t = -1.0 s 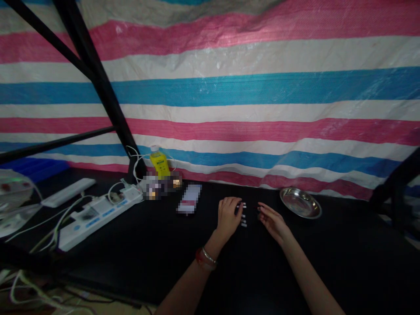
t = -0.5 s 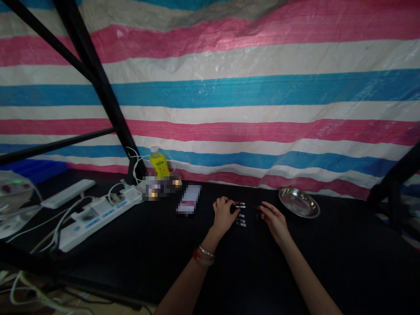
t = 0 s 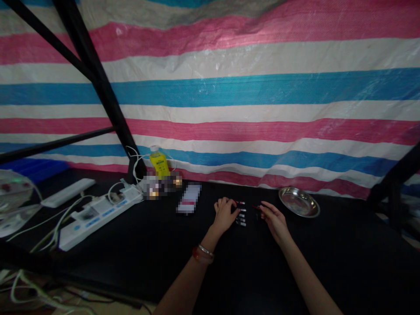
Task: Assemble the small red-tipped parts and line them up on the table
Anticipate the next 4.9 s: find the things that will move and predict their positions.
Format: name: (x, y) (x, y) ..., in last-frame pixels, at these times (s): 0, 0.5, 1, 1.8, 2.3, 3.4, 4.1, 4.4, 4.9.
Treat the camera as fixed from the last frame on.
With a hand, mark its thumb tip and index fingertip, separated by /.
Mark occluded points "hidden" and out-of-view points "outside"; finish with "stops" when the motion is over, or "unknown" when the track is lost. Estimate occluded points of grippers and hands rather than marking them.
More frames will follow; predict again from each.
black pen with white end: (240, 210) (240, 210) (241, 212) (243, 210) (245, 207) (249, 208) (246, 205) (245, 204) (247, 207)
left hand: (239, 210)/(237, 207) (238, 209)/(236, 208) (240, 211)/(237, 209) (243, 208)/(239, 209) (248, 210)/(245, 208) (249, 213)/(251, 207) (237, 205)/(241, 204) (233, 204)/(238, 201) (244, 211)/(250, 206)
right hand: (260, 207)/(262, 202) (260, 207)/(262, 202) (261, 207)/(262, 202) (261, 207)/(262, 202) (258, 208)/(258, 203) (253, 210)/(253, 203) (260, 206)/(261, 206) (259, 207)/(259, 206) (253, 210)/(254, 210)

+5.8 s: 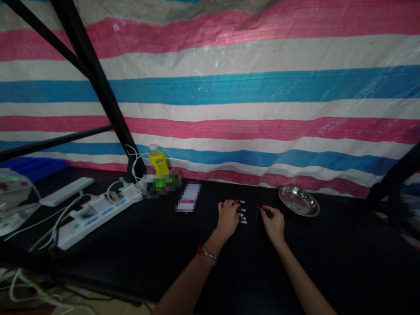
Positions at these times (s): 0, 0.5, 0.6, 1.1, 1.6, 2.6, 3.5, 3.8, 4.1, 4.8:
left hand: (234, 211)/(242, 206) (246, 212)/(249, 207) (249, 215)/(250, 208) (252, 220)/(254, 216) (257, 224)/(257, 215) (253, 212)/(255, 210) (245, 208)/(247, 207) (243, 206)/(244, 206) stops
right hand: (262, 208)/(262, 207) (257, 212)/(258, 215) (258, 212)/(258, 215) (256, 216)/(254, 212) (262, 207)/(260, 204) (257, 212)/(256, 205) (255, 211)/(253, 199) (259, 214)/(251, 208) (260, 212)/(255, 199) (256, 213)/(250, 202)

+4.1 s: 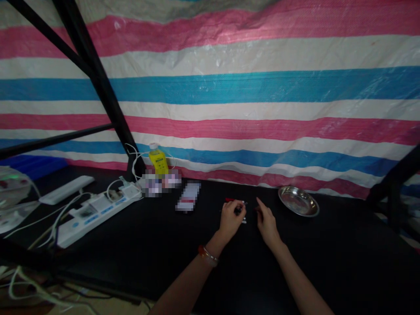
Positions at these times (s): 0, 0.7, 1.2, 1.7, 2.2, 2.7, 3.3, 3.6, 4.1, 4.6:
red pen with white end: (233, 200) (233, 200) (233, 200) (233, 200) (233, 200) (236, 201) (230, 200) (224, 199) (222, 196) (246, 202)
left hand: (243, 208)/(245, 207) (244, 206)/(246, 203) (243, 209)/(248, 204) (242, 208)/(248, 206) (244, 210)/(248, 199) (237, 203)/(240, 201) (228, 200)/(231, 198) (221, 200)/(223, 198) (220, 198)/(222, 197) (240, 205)/(246, 201)
right hand: (260, 212)/(255, 199) (256, 213)/(249, 202) (254, 212)/(251, 202) (253, 213)/(248, 203) (251, 215)/(245, 206) (257, 210)/(252, 204) stops

